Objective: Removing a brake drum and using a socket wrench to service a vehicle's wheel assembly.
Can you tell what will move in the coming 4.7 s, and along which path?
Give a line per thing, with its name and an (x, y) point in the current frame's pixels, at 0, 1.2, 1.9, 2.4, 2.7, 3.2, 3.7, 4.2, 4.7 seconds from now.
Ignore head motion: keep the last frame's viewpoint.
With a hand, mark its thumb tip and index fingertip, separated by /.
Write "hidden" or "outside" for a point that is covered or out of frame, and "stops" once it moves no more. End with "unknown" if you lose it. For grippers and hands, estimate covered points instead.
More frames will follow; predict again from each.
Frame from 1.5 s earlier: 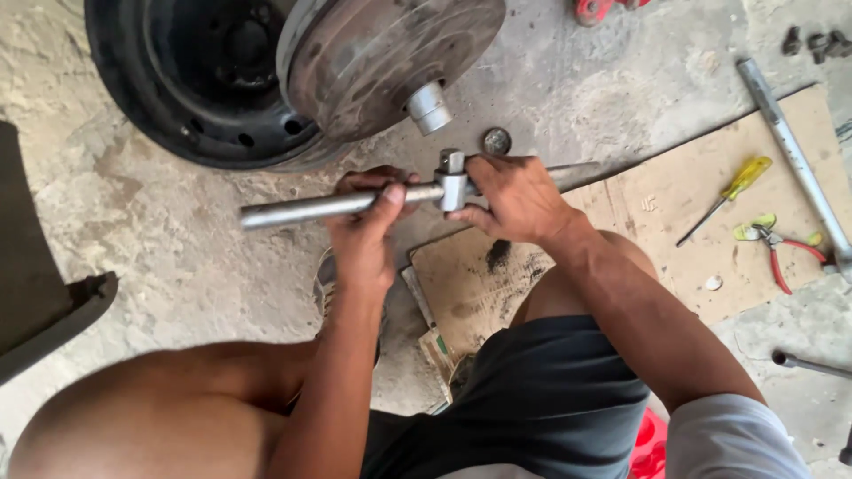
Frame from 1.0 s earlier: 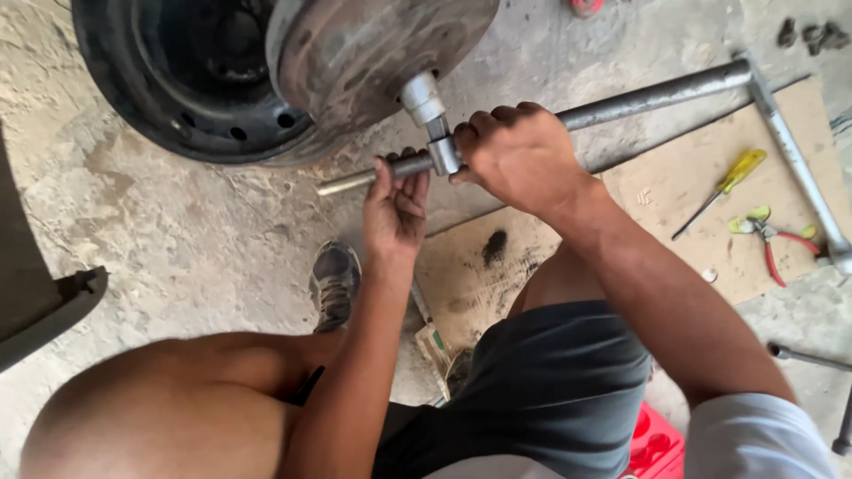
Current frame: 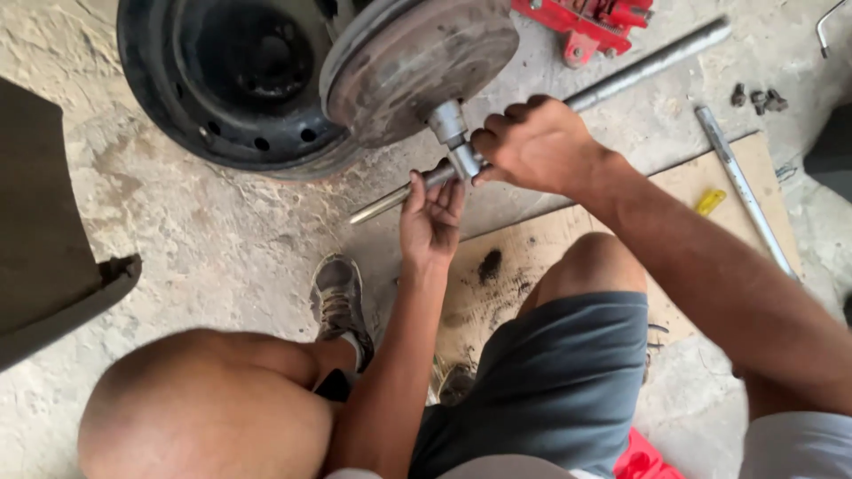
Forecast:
steel sliding T-handle wrench: (526, 126) (422, 162) (464, 129) (438, 120) (434, 156) (393, 141) (489, 129) (496, 67) (471, 138)
chrome hub nut socket: (447, 121) (440, 116) (443, 105) (448, 104) (455, 104) (456, 92) (448, 115) (449, 101) (449, 118)
left hand: (411, 173)/(431, 170) (317, 196)/(332, 192) (534, 168)/(540, 166) (498, 157)/(414, 113) (543, 222)/(531, 186) (346, 183)/(282, 162) (576, 178)/(567, 123) (522, 73)/(502, 27) (418, 238)/(418, 236)
right hand: (477, 164)/(501, 144) (468, 164)/(445, 162) (456, 159)/(391, 153) (470, 150)/(487, 123) (465, 156)/(385, 143) (455, 158)/(484, 149) (436, 156)/(401, 164) (456, 131)/(438, 165) (463, 147)/(466, 134)

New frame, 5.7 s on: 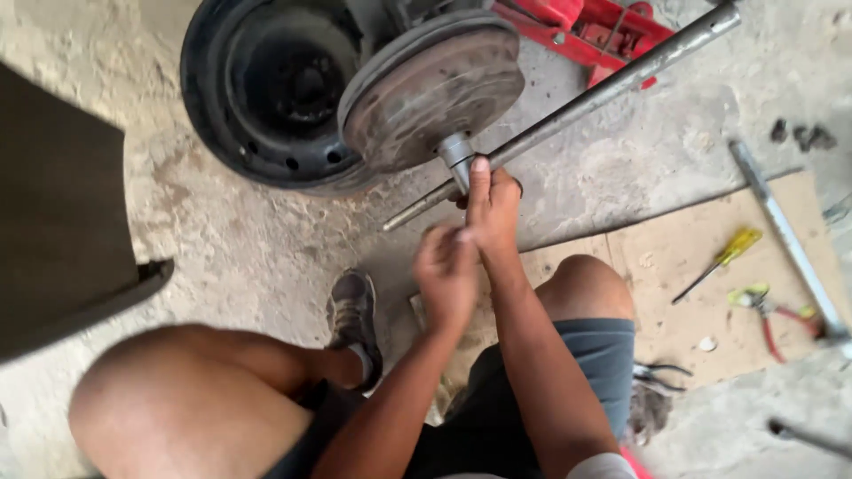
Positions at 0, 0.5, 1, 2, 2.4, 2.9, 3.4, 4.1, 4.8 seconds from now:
steel sliding T-handle wrench: (526, 140) (452, 174) (458, 186) (448, 144) (512, 163) (470, 176) (464, 175) (450, 184) (462, 246)
chrome hub nut socket: (455, 150) (458, 143) (455, 150) (455, 152) (455, 153) (454, 150) (453, 152) (451, 155) (449, 232)
left hand: (462, 209)/(470, 210) (404, 205)/(395, 179) (617, 76)/(616, 23) (462, 117)/(407, 86) (611, 110)/(620, 72) (402, 222)/(375, 217) (504, 98)/(499, 73) (472, 143)/(469, 125) (354, 251)/(357, 242)
right hand: (475, 150)/(461, 178) (493, 158)/(459, 169) (439, 207)/(419, 210) (473, 183)/(456, 215) (577, 133)/(631, 111) (531, 121)/(561, 122) (458, 195)/(457, 190) (456, 181)/(457, 183) (520, 219)/(526, 230)

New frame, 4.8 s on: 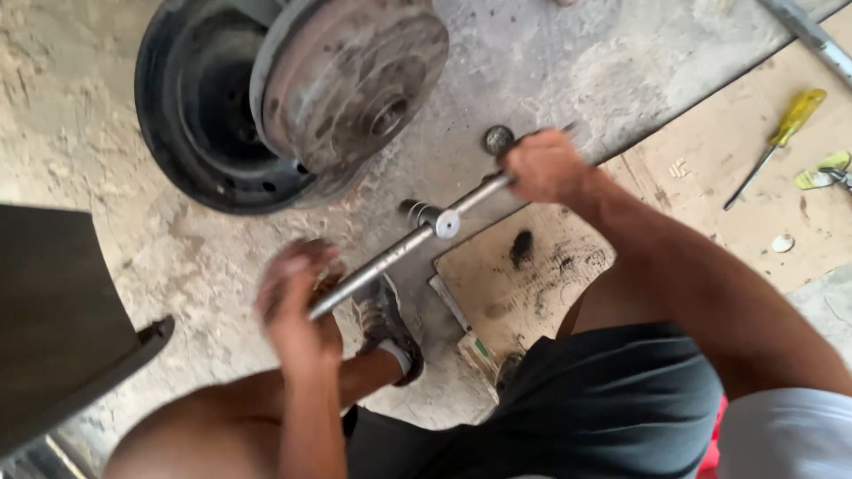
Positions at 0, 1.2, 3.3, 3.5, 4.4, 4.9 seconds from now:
steel sliding T-handle wrench: (439, 224) (545, 175) (569, 190) (579, 179) (614, 138) (637, 189)
chrome hub nut socket: (421, 213) (485, 199) hidden hidden (669, 272) (598, 221)
left hand: (310, 268)/(312, 257) (513, 211)/(509, 238) (541, 188)/(542, 163) (627, 221)/(626, 208) (602, 160)/(590, 158) (622, 194)/(625, 202)

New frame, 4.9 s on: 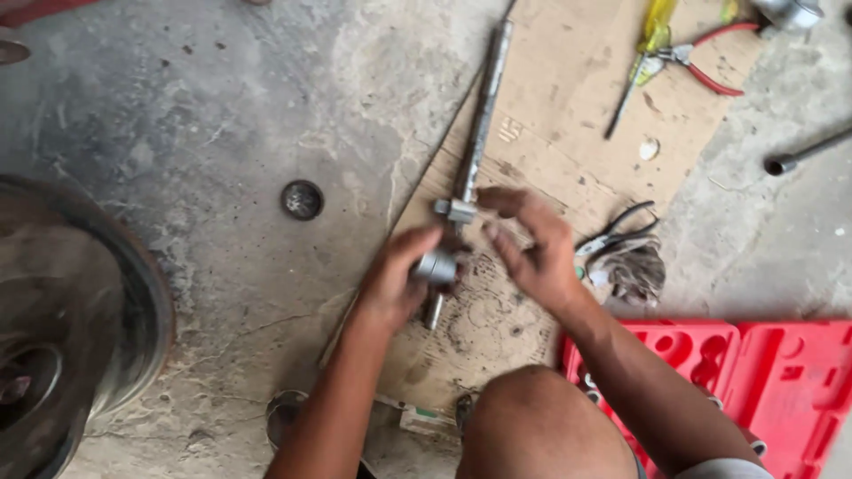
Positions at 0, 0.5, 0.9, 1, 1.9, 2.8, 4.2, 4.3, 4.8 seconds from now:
chrome hub nut socket: (435, 267) (316, 262) (403, 161) (426, 153) outside outside outside outside outside
left hand: (441, 227)/(456, 222) (314, 249)/(329, 230) (417, 142)/(428, 125) (435, 127)/(449, 114) outside outside outside outside outside
right hand: (478, 227)/(479, 205) (523, 313)/(533, 262) (502, 329)/(527, 263) (503, 327)/(523, 265) outside outside outside outside outside

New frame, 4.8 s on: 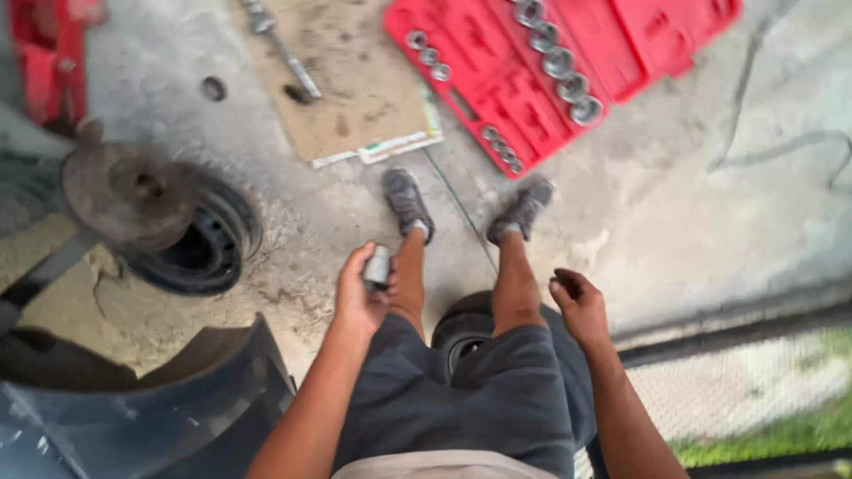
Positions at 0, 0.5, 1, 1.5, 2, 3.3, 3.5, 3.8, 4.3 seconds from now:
chrome hub nut socket: (377, 267) (528, 292) (650, 240) outside outside hidden hidden outside hidden
left hand: (372, 243)/(384, 253) (530, 260)/(529, 271) (664, 200)/(665, 206) outside outside outside outside outside outside
right hand: (551, 287)/(557, 270) (611, 330)/(610, 322) (633, 361)/(628, 354) (737, 377)/(722, 372) outside unknown

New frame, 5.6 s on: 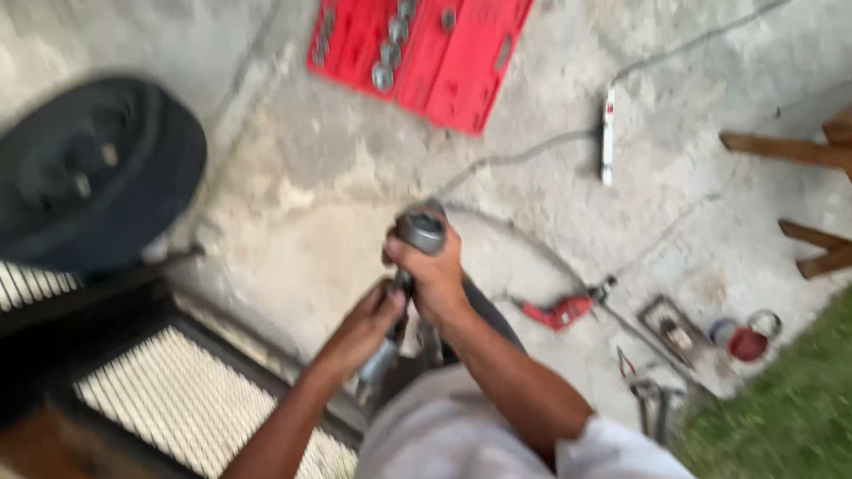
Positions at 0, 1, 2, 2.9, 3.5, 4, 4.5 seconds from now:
chrome hub nut socket: (378, 366) outside (365, 25) outside (353, 12) (351, 15) outside
steel socket extension bar: (399, 295) outside (368, 25) outside (355, 10) (353, 13) (346, 1)
large chrome hex socket: (421, 233) hidden outside outside stops
narrow deep steel socket: (449, 19) (449, 19) (449, 19) (449, 19) outside outside outside
left hand: (402, 286)/(409, 294) outside (343, 20)/(363, 28) outside/(349, 3) (336, 0)/(356, 18) (333, 4)/(352, 21) outside/(347, 10)
right hand: (388, 242)/(401, 224) outside outside outside outside outside outside

